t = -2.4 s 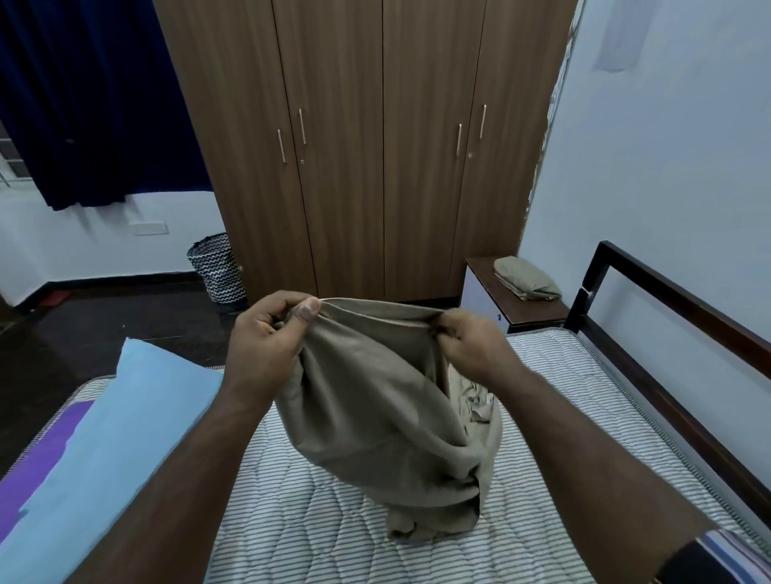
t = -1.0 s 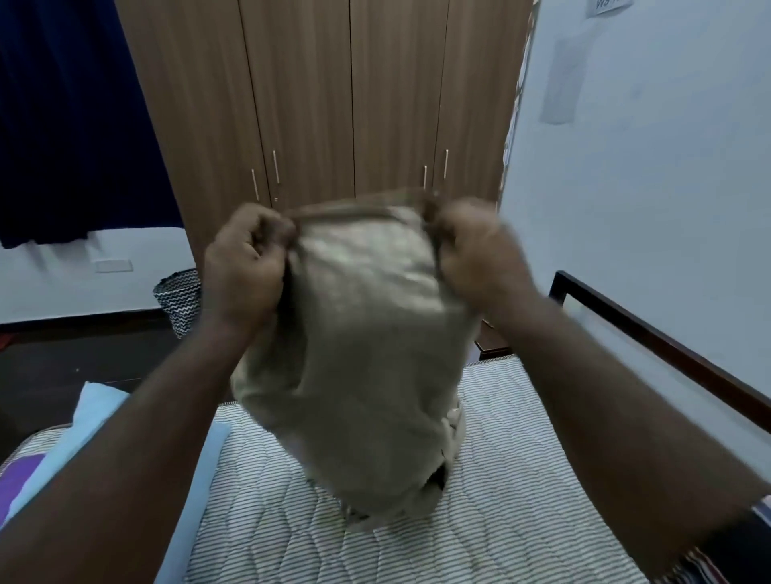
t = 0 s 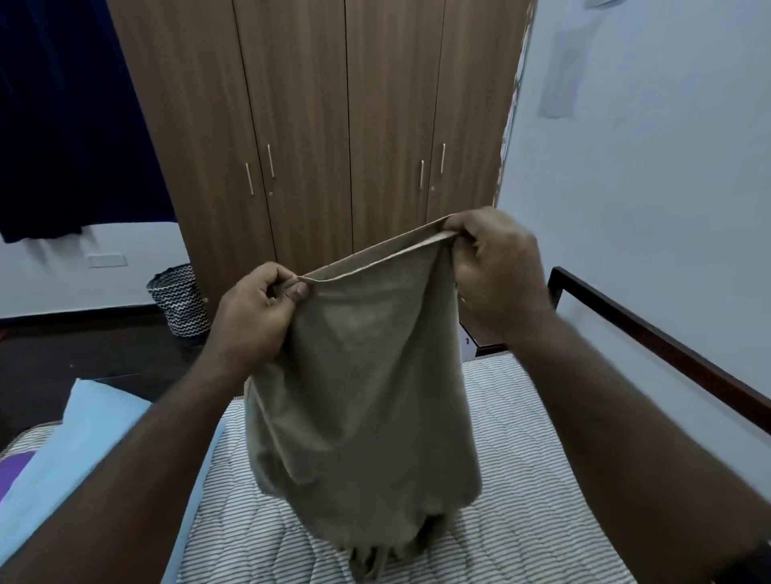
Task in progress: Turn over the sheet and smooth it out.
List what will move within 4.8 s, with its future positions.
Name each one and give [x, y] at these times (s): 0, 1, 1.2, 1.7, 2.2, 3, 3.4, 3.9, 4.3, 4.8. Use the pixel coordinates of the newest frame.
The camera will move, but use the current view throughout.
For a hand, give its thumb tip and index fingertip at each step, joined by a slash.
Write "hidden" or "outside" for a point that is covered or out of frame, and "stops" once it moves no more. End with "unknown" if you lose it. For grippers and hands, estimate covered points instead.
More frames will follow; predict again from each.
khaki bed sheet: [364, 403] [381, 461] [379, 455] [375, 439] [370, 444] [369, 460] stops
left hand: [303, 285]/[297, 292] [373, 327]/[383, 326] [362, 316]/[371, 312] [324, 308]/[334, 301] [312, 313]/[320, 305] [331, 328]/[339, 320] [333, 338]/[342, 329] [325, 345]/[334, 334] [327, 352]/[341, 343] [323, 354]/[335, 343]
right hand: [468, 243]/[447, 232] [398, 375]/[400, 376] [406, 413]/[414, 415] [443, 354]/[437, 347] [439, 392]/[442, 399] [366, 382]/[378, 365] [367, 383]/[375, 377] [387, 362]/[383, 362] [379, 398]/[377, 396] [392, 412]/[380, 395]

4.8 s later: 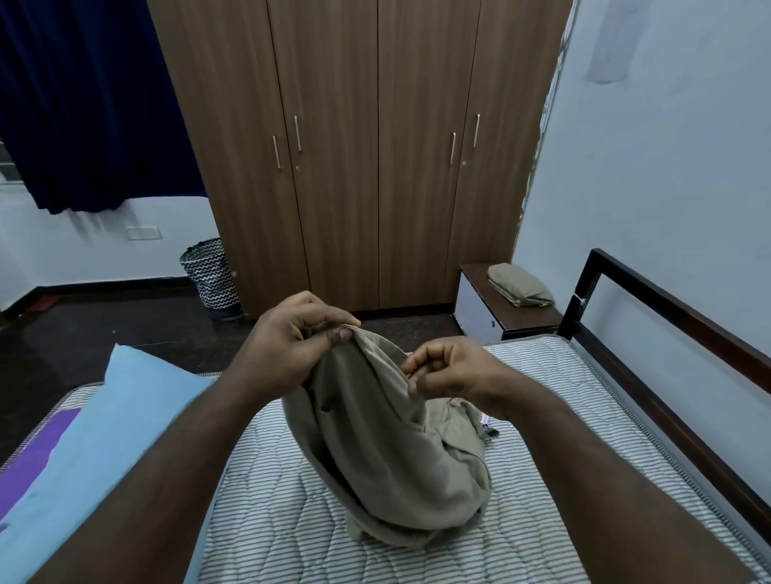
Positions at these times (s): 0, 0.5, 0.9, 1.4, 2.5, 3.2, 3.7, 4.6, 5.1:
khaki bed sheet: [388, 446] [387, 446] [388, 452] [384, 450] [382, 446] [382, 443] [381, 444] [383, 446] [378, 433]
left hand: [346, 331]/[358, 320] [347, 334]/[359, 324] [354, 347]/[369, 337] [344, 343]/[356, 331] [343, 305]/[350, 298] [342, 305]/[351, 297] [334, 306]/[343, 298] [322, 324]/[329, 320] [319, 304]/[331, 305]
right hand: [416, 394]/[404, 376] [406, 386]/[408, 369] [398, 380]/[388, 344] [416, 361]/[405, 368] [395, 390]/[408, 332] [393, 378]/[393, 331] [406, 371]/[401, 365] [427, 373]/[418, 374] [418, 366]/[423, 372]

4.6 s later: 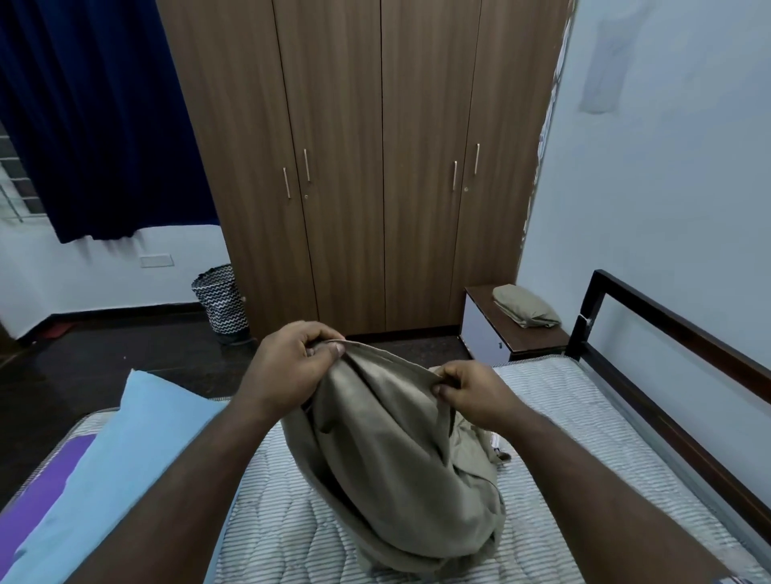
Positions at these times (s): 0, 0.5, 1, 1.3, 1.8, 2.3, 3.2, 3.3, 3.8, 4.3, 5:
khaki bed sheet: [398, 464] [393, 451] [395, 451] [411, 388] [408, 312] [387, 390] [387, 415] [384, 422] [382, 428] [400, 460] [396, 475]
left hand: [338, 345]/[344, 341] [335, 326]/[346, 327] [335, 322]/[347, 320] [343, 268]/[345, 274] [317, 160]/[322, 165] [332, 228]/[332, 240] [328, 261]/[332, 266] [333, 260]/[339, 265] [328, 270]/[332, 274] [417, 342]/[423, 334] [418, 354]/[417, 356]
right hand: [437, 392]/[429, 393] [429, 385]/[434, 391] [444, 378]/[432, 382] [526, 214]/[504, 195] [559, 145]/[540, 121] [474, 286]/[477, 294] [489, 306]/[482, 306] [464, 359]/[463, 358] [471, 334]/[483, 340] [425, 346]/[429, 344] [430, 380]/[433, 366]

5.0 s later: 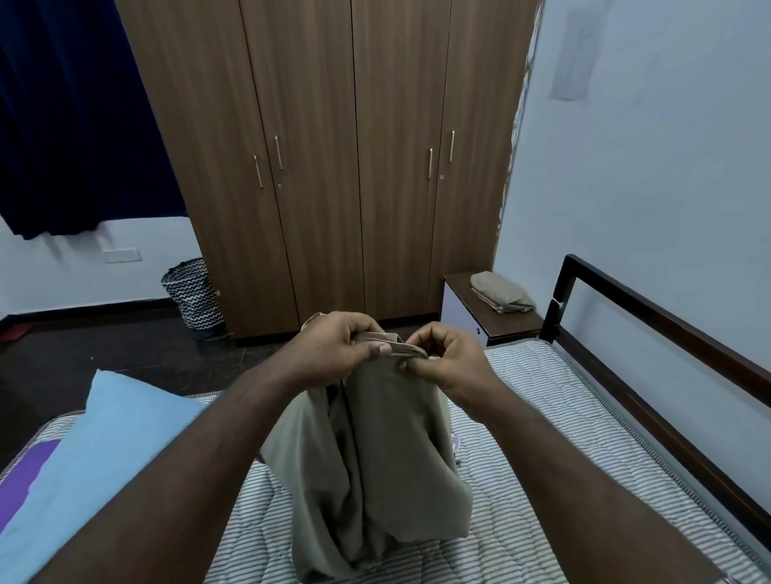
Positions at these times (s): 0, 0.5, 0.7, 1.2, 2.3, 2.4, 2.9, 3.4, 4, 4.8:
khaki bed sheet: [371, 464] [367, 466] [366, 465] [364, 462] [364, 461] [363, 463] [364, 453] [365, 454] [361, 456] [368, 353]
left hand: [391, 343]/[390, 345] [375, 344]/[387, 345] [375, 344]/[384, 343] [374, 338]/[383, 337] [378, 335]/[389, 331] [373, 334]/[383, 330] [364, 315]/[373, 312] [361, 319]/[374, 316] [359, 323]/[371, 317] [343, 205]/[340, 217]
right hand: [405, 369]/[406, 355] [403, 375]/[398, 372] [409, 345]/[400, 346] [402, 380]/[395, 376] [393, 375]/[392, 379] [401, 365]/[406, 374] [410, 369]/[394, 363] [380, 390]/[388, 383] [382, 422]/[385, 417] [508, 228]/[514, 223]

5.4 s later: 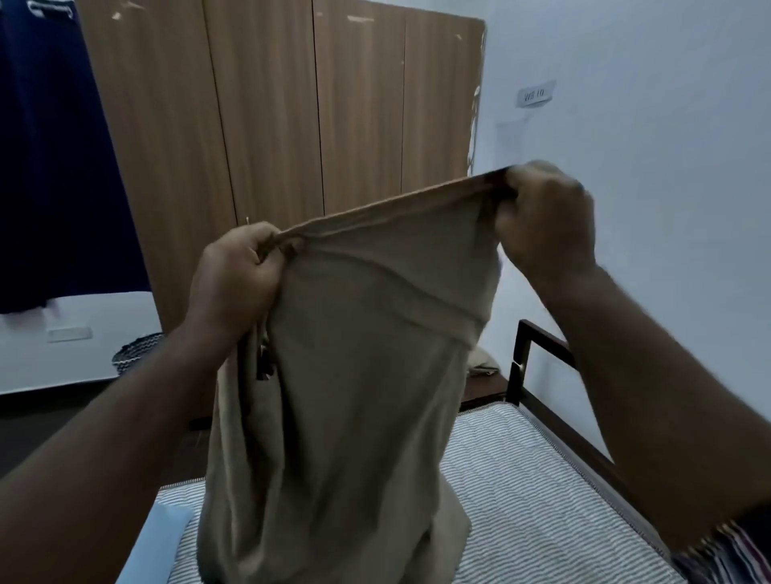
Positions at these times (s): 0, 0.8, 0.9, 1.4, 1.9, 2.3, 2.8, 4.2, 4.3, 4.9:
khaki bed sheet: [349, 397] [345, 425] [340, 444] [352, 446] [340, 493] [328, 538] [322, 545] [397, 504] [403, 499] [408, 537]
left hand: [296, 238]/[291, 252] [297, 292]/[292, 306] [288, 305]/[289, 316] [288, 315]/[289, 322] [285, 341]/[283, 357] [282, 349]/[277, 366] [269, 365]/[268, 371] [334, 356]/[330, 359] [339, 353]/[335, 357] [383, 379]/[366, 378]
right hand: [515, 204]/[505, 195] [463, 290]/[458, 293] [476, 348]/[472, 353] [503, 338]/[504, 338] [438, 448]/[445, 437] [400, 540]/[417, 579] [461, 567]/[494, 563] [605, 482]/[607, 494] [617, 479]/[613, 483] [581, 522]/[570, 507]

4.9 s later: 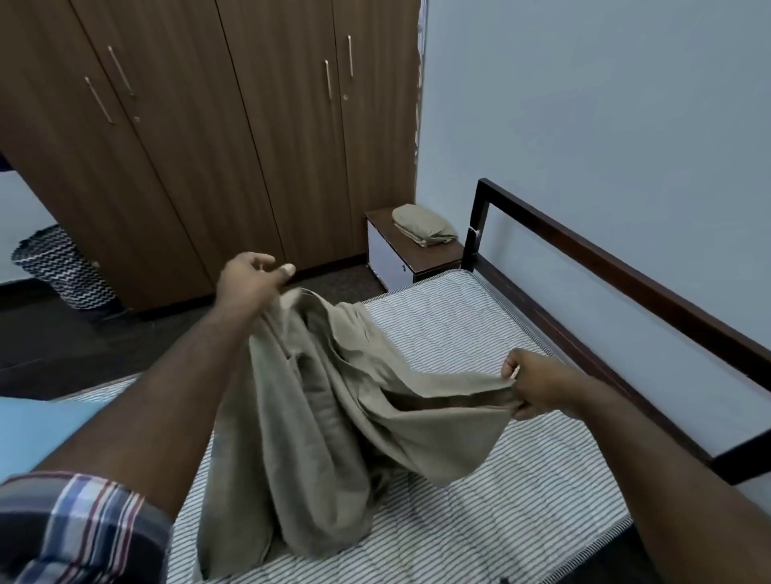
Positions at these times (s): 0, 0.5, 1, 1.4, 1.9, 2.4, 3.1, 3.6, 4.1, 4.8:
khaki bed sheet: [337, 424] [315, 445] [290, 466] [281, 483] [281, 498] [272, 508] [261, 518] [245, 516] [197, 542] [161, 552]
left hand: [293, 264]/[275, 264] [236, 358]/[242, 342] [245, 378]/[246, 375] [270, 385]/[270, 380] [283, 385]/[287, 376] [281, 380]/[287, 368] [257, 385]/[274, 368] [203, 385]/[215, 361] [88, 432]/[112, 417] [85, 417]/[88, 402]
right hand: [514, 392]/[505, 379] [471, 425]/[459, 437] [431, 473]/[435, 467] [390, 447]/[396, 448] [378, 427]/[349, 428] [309, 400]/[298, 387] [268, 389]/[284, 369] [287, 415]/[265, 399] [222, 432]/[215, 426] [196, 434]/[173, 436]

